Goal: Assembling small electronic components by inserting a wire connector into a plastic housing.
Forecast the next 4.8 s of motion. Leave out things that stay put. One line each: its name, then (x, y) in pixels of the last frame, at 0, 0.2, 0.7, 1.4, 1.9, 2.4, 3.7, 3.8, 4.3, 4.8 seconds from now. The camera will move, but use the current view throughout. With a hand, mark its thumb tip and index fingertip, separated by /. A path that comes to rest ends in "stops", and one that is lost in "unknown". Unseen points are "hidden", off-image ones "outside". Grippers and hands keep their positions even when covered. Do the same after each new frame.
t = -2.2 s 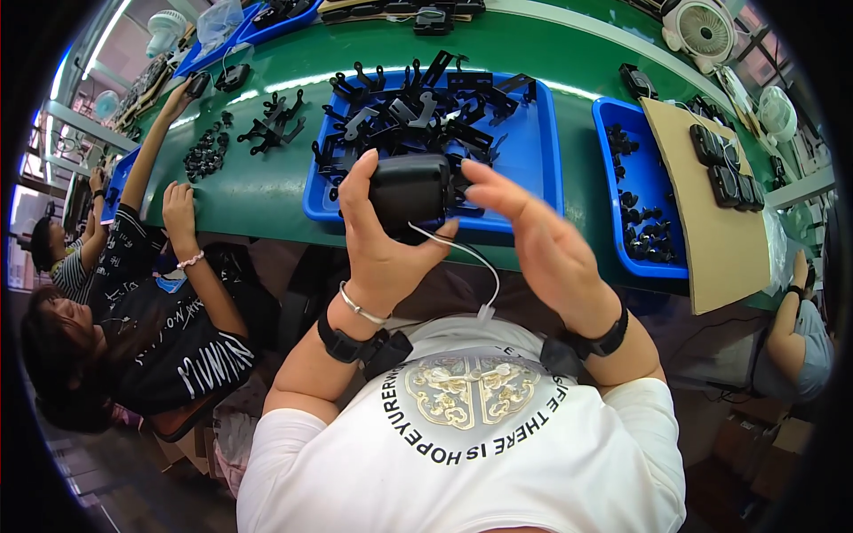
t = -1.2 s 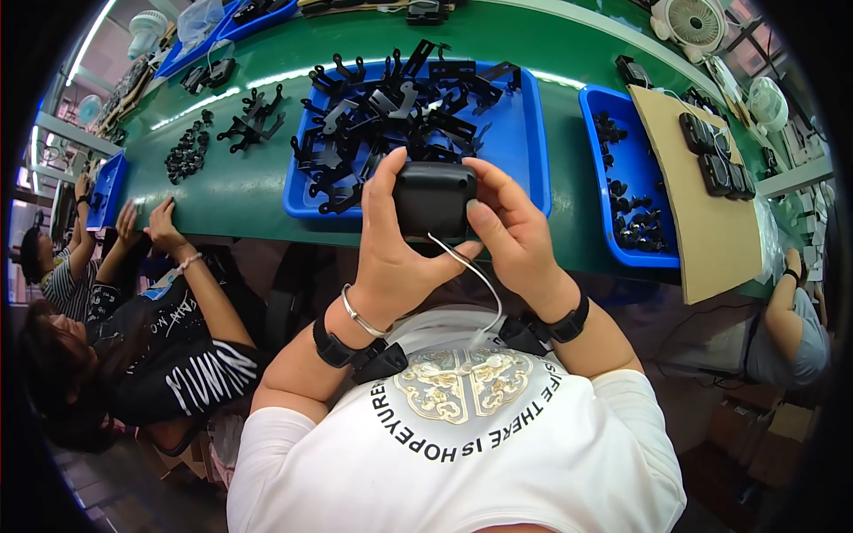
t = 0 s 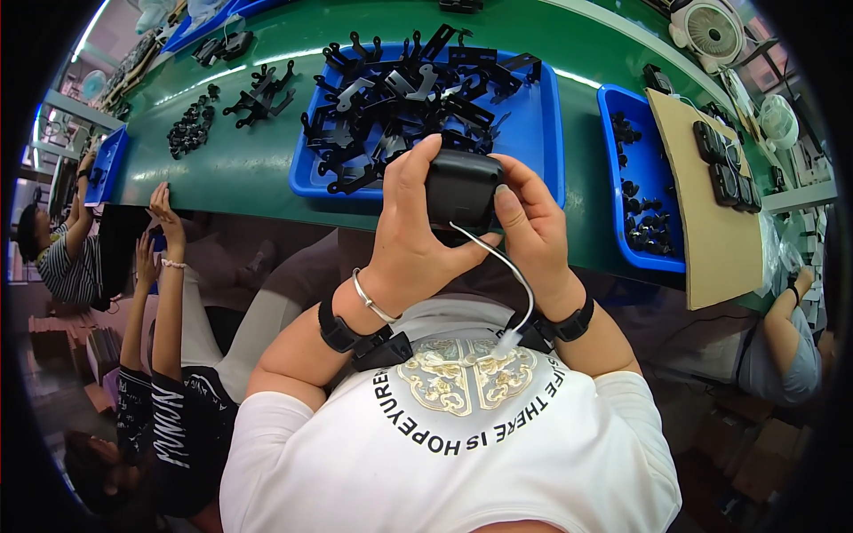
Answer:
black housing with bracket and white wire: (461, 191) (456, 193) (432, 195) (455, 187) (486, 183) (495, 186) (589, 26) stops
left hand: (480, 241)/(431, 137) (480, 247)/(428, 142) (427, 202)/(430, 152) (447, 180)/(456, 132) (464, 151)/(481, 124) (465, 152)/(478, 120) (399, 187)/(413, 121) (396, 187)/(406, 124) (379, 282)/(404, 251) (440, 273)/(452, 256)
right hand: (499, 195)/(489, 156) (495, 204)/(482, 163) (500, 202)/(507, 148) (529, 176)/(522, 128) (545, 175)/(541, 133) (547, 178)/(542, 134) (614, 16)/(620, 22) outside/(589, 6) (706, 142)/(708, 138) (687, 142)/(703, 127)

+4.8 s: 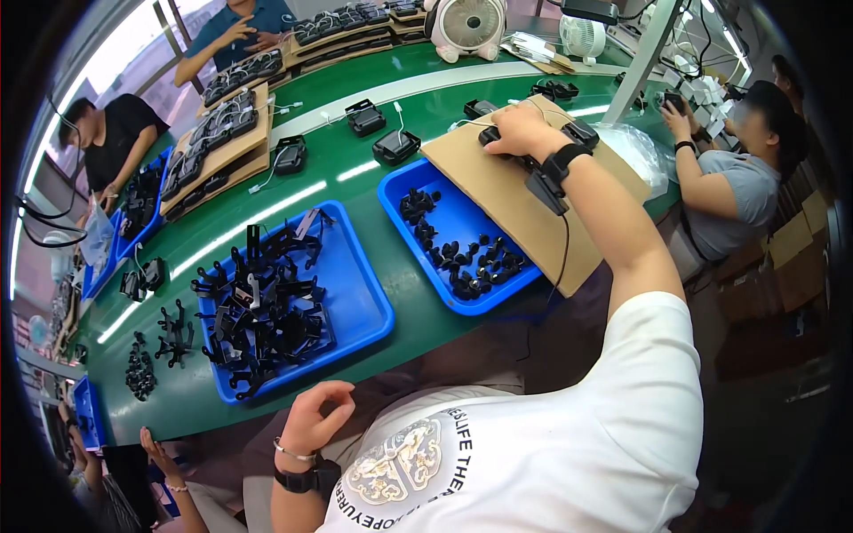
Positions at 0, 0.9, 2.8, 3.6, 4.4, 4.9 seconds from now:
black housing with white wire: (498, 137) (356, 325) (299, 393) (289, 440) (303, 437) (308, 390)
black metal U-shaped bracket: hidden hidden hidden (297, 317) (365, 275) (363, 298)
left hand: (348, 412)/(348, 396) (367, 346)/(350, 290) (294, 415)/(292, 358) (290, 466)/(286, 412) (295, 462)/(299, 411) (291, 398)/(293, 362)
right hand: (492, 151)/(501, 123) (372, 350)/(350, 281) unknown

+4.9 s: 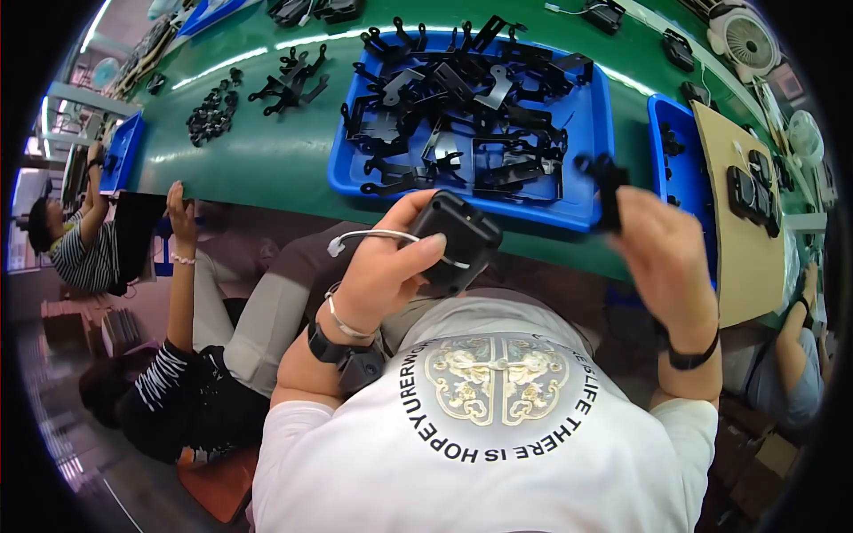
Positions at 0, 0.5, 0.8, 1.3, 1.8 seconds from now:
black housing with white wire: (453, 241) (467, 245) (485, 244) (507, 247) (488, 199)
black metal U-shaped bracket: (605, 189) (502, 340) (551, 288) (524, 307) hidden
left hand: (434, 241)/(442, 194) (457, 254)/(455, 190) (474, 230)/(477, 194) (489, 253)/(487, 202) (491, 225)/(461, 171)
right hand: (600, 240)/(606, 212) (529, 336)/(540, 316) (528, 331)/(557, 304) (518, 319)/(549, 305) (506, 300)/(532, 283)

